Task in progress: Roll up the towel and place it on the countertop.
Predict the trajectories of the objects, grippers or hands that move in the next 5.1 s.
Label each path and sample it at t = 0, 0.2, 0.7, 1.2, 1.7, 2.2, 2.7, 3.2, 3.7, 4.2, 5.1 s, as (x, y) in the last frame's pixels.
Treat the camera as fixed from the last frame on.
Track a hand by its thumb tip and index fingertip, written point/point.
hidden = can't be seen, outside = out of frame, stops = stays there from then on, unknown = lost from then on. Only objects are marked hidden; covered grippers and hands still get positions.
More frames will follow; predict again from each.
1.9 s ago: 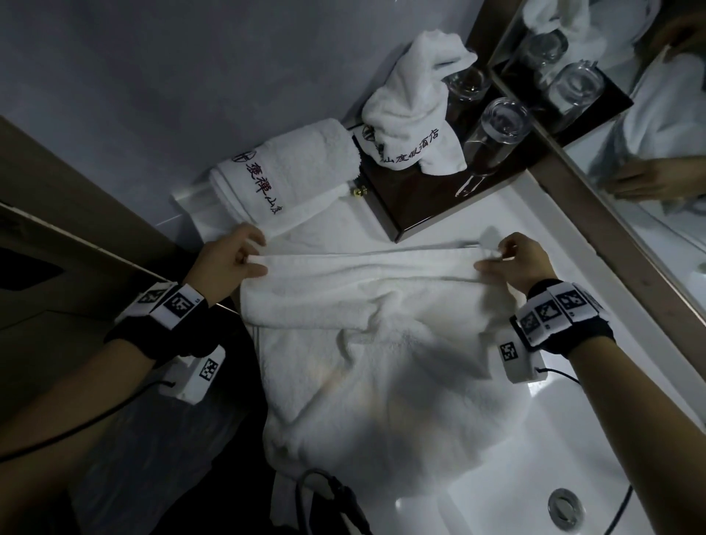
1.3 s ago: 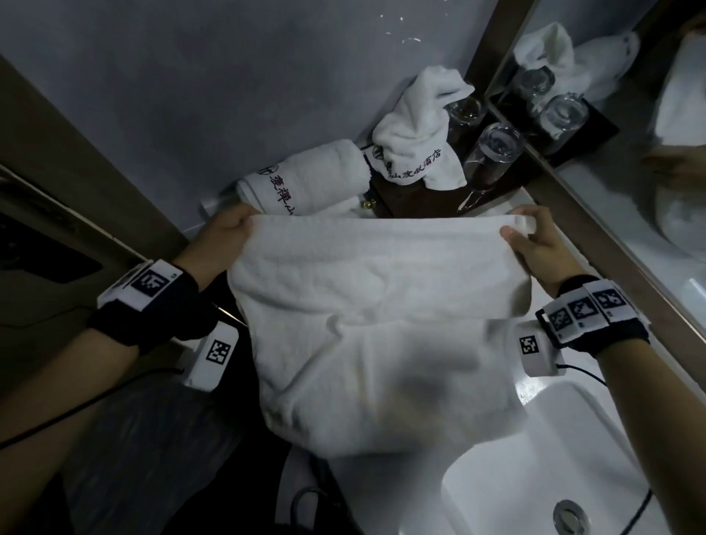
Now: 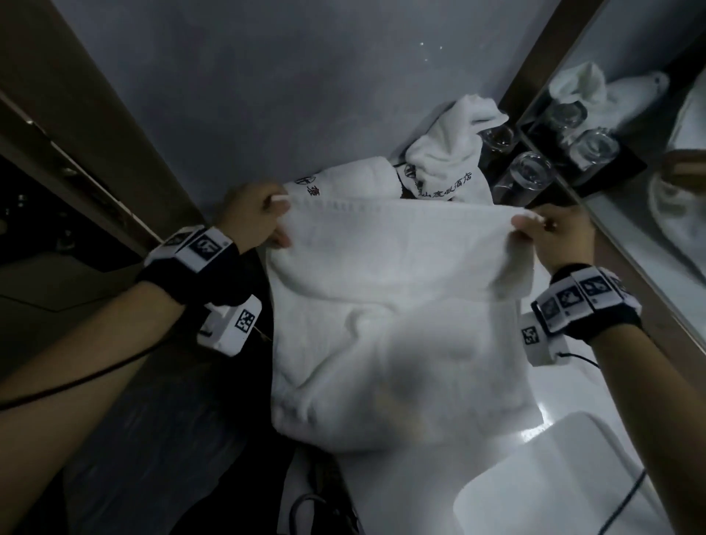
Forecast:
white hand towel with red lettering: (397, 318) (388, 304) (390, 305) (400, 317) (402, 363) (409, 386) (405, 413) (398, 437) (404, 410) (405, 360) (397, 333)
left hand: (284, 199)/(290, 201) (290, 219)/(286, 196) (301, 359)/(286, 348) (265, 391)/(264, 395) (286, 466)/(286, 455) (278, 474)/(284, 470) (274, 522)/(257, 460) outside (261, 500)/(275, 481) (264, 321)/(271, 318) (310, 303)/(311, 273)
right hand: (516, 220)/(525, 219) (494, 230)/(511, 208) (493, 340)/(509, 346) (531, 395)/(540, 405) (523, 437)/(548, 451) (533, 461)/(555, 478) (527, 486)/(540, 497) outside/(515, 508) (560, 474)/(554, 450) (537, 322)/(562, 352) (479, 308)/(510, 312)

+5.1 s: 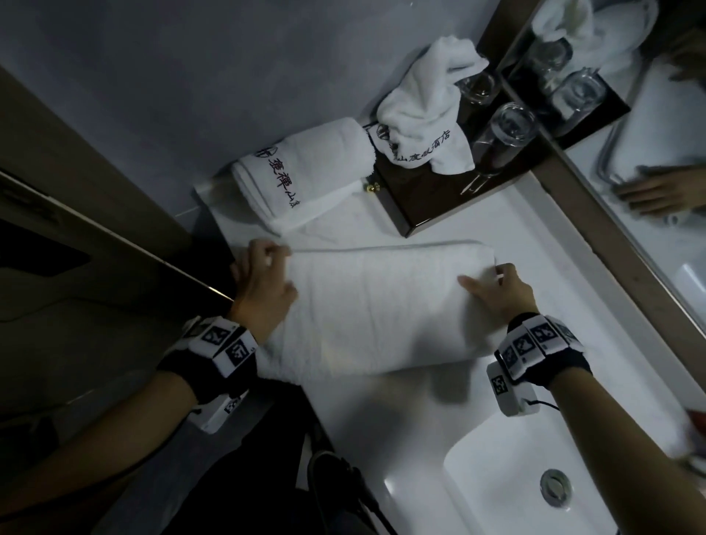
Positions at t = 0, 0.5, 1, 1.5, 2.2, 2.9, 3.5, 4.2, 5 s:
white hand towel with red lettering: (381, 309) (382, 316) (369, 326) (366, 343) (389, 372) (404, 343) (398, 349) (386, 280) (352, 341)
left hand: (287, 288)/(285, 256) (327, 340)/(367, 304) (383, 404)/(423, 360) (427, 407)/(423, 403) (349, 420)/(346, 377) (364, 390)/(370, 341) (314, 378)/(296, 345) (331, 376)/(271, 316) (407, 437)/(416, 394)
right hand: (462, 276)/(492, 276) (477, 332)/(498, 333) (454, 377)/(465, 394) (470, 417)/(486, 347) (468, 407)/(475, 396) (509, 366)/(515, 354) (453, 341)/(463, 330) (395, 281)/(376, 273) (437, 404)/(423, 418)

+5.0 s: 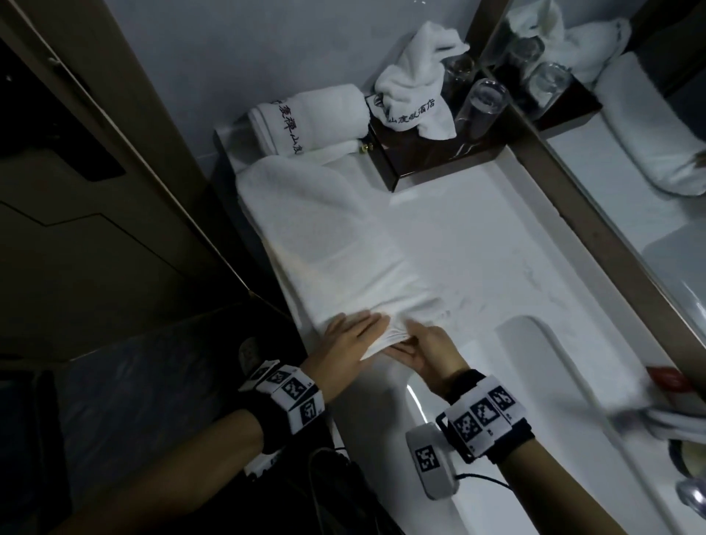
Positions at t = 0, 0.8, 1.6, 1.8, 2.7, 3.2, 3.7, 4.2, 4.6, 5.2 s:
white hand towel with red lettering: (333, 256) (330, 257) (331, 265) (334, 277) (331, 277) (332, 267) (336, 252) (331, 238) (330, 243) (342, 213)
left hand: (373, 344)/(385, 309) (297, 324)/(304, 304) (309, 348)/(323, 322) (306, 338)/(317, 315) (304, 329)/(306, 293) (283, 290)/(286, 264) (291, 286)/(287, 245) (279, 244)/(288, 222) (261, 225)/(285, 222) (289, 204)/(301, 179)
right hand: (403, 318)/(390, 330) (369, 301)/(382, 299) (385, 339)/(376, 316) (386, 329)/(387, 312) (375, 325)/(368, 287) (355, 248)/(375, 267) (354, 247)/(383, 242) (345, 174)/(347, 204) (344, 195)/(337, 185) (357, 154)/(346, 141)

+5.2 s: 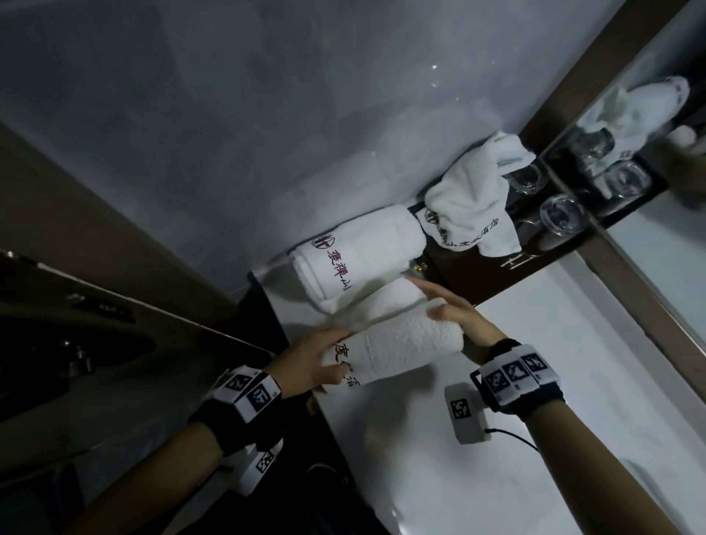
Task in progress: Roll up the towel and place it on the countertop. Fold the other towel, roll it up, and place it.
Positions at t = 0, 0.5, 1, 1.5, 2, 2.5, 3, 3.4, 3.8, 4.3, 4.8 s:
white hand towel with red lettering: (394, 336) (384, 320) (391, 308) (393, 293) (388, 297) (390, 299) (385, 305) stops
small white washcloth with lettering: (474, 196) (474, 196) (474, 196) (474, 196) (474, 196) (474, 196) (477, 196) (475, 188) (495, 231) (470, 313) (435, 414)
left hand: (350, 372)/(361, 339) (338, 316)/(334, 310) (355, 376)/(358, 302) (361, 309)/(374, 302) (332, 349)/(355, 302) (336, 327)/(346, 308) (454, 250)/(453, 217) (457, 228)/(458, 202) (483, 271)/(506, 260) (466, 379)/(417, 321) (404, 471)/(381, 429)
right hand: (428, 315)/(405, 282) (403, 306)/(408, 289) (412, 296)/(418, 292) (409, 284)/(416, 284) (409, 287)/(422, 282) (429, 316)/(424, 321) (483, 251)/(489, 243) (480, 213)/(488, 212) (515, 222)/(491, 218) (485, 361)/(466, 311) (469, 424)/(452, 408)

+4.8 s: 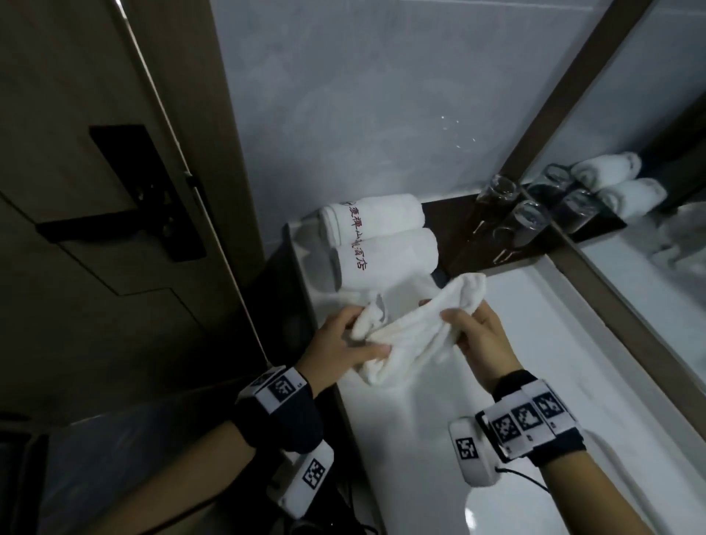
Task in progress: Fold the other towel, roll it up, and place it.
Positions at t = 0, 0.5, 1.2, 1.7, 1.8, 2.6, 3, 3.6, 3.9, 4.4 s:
small white washcloth with lettering: (417, 331) (444, 328) (429, 365) (397, 371) (396, 373) (410, 371) (414, 394) (417, 374) (411, 373) (409, 359)
left hand: (387, 346)/(373, 317) (340, 329)/(329, 333) (382, 360)/(381, 352) (359, 397)/(355, 351) (360, 393)/(352, 367) (340, 442)/(352, 439) (336, 464)/(342, 456) (347, 368)/(344, 366) (355, 352)/(359, 326) (354, 303)/(357, 296)
right hand: (441, 312)/(430, 300) (534, 301)/(528, 290) (484, 376)/(490, 341) (440, 403)/(441, 360) (444, 396)/(441, 372) (519, 434)/(496, 435) (510, 480)/(492, 457) (498, 362)/(499, 369) (469, 339)/(487, 311) (484, 338)/(478, 313)

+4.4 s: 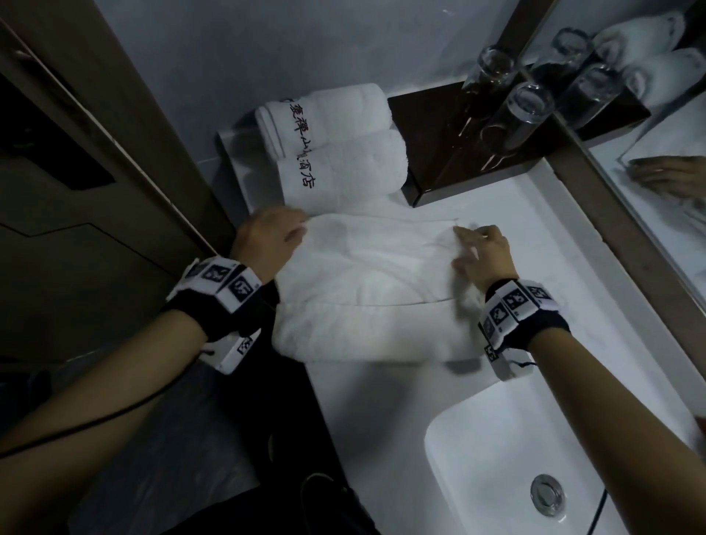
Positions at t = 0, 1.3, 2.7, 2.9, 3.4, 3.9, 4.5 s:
small white washcloth with lettering: (375, 289) (376, 328) (382, 306) (381, 307) (390, 297) (402, 293) (380, 311)
left hand: (299, 230)/(305, 221) (297, 403)/(297, 400) (292, 264)/(284, 262) (293, 273)/(277, 261) (317, 211)/(334, 207) (393, 340)/(392, 301) (349, 354)/(358, 316)
right hand: (460, 262)/(455, 234) (472, 370)/(487, 368) (470, 257)/(482, 264) (460, 263)/(465, 237) (471, 296)/(482, 299) (474, 326)/(469, 330) (433, 359)/(445, 330)

